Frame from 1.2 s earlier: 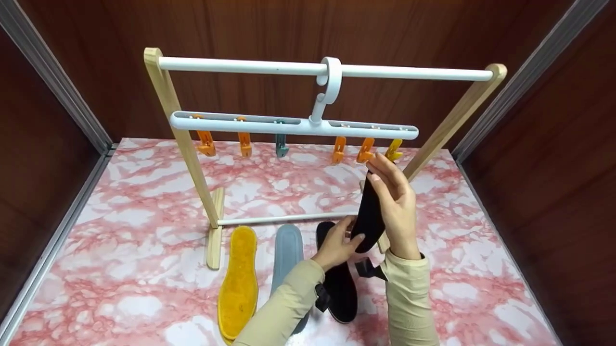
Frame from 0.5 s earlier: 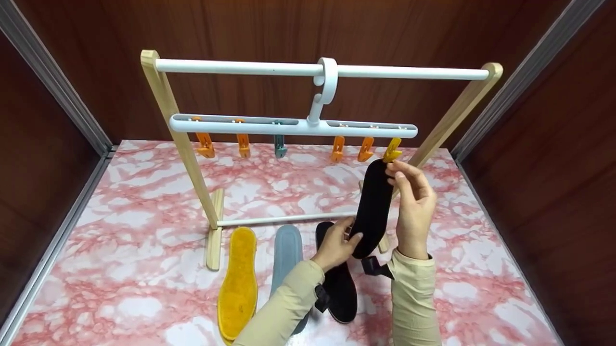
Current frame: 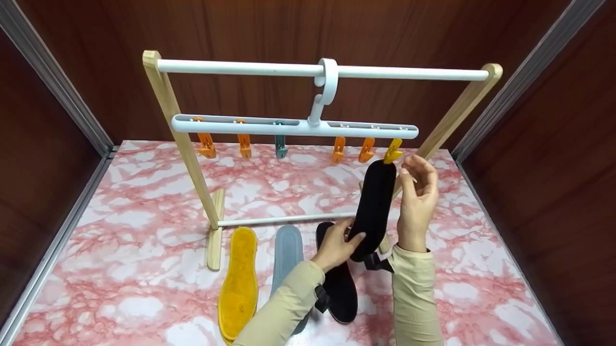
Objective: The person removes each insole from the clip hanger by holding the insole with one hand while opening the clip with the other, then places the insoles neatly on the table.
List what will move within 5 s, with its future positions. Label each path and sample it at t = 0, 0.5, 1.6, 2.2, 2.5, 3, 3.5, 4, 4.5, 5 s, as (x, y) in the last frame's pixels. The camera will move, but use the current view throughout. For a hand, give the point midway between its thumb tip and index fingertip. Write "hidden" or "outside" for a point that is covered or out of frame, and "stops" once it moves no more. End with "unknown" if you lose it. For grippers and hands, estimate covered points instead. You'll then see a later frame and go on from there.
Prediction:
black insole: (373, 210) (373, 213) (377, 216) (376, 219) (377, 220) (377, 221) (377, 227) (372, 228) (367, 230) (365, 230)
yellow clip: (394, 151) (394, 153) (398, 155) (399, 158) (398, 159) (398, 159) (400, 159) (401, 156) (402, 155) (406, 153)
left hand: (368, 226) (371, 227) (375, 228) (373, 230) (373, 232) (373, 232) (372, 239) (369, 241) (365, 243) (365, 243)
right hand: (412, 161) (403, 153) (407, 149) stops

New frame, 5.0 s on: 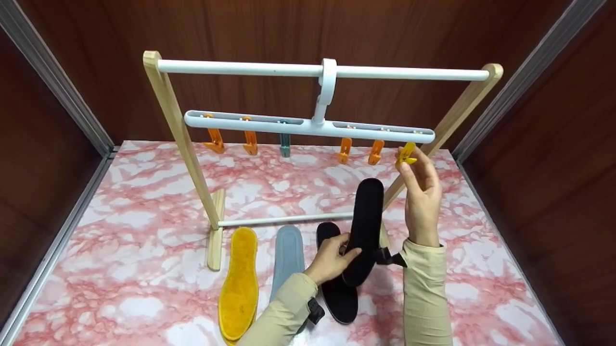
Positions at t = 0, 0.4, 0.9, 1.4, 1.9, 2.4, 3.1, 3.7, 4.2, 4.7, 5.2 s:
black insole: (365, 232) (361, 233) (359, 236) (358, 240) (356, 245) (353, 250) (349, 254) (345, 262) (343, 267) stops
left hand: (365, 245) (363, 245) (363, 247) (361, 250) (360, 254) (358, 257) (355, 262) (351, 270) (348, 272) (346, 273) (342, 275)
right hand: (411, 153) (412, 154) (413, 155) (411, 159) (408, 163) (406, 166) (405, 172) (404, 174) stops

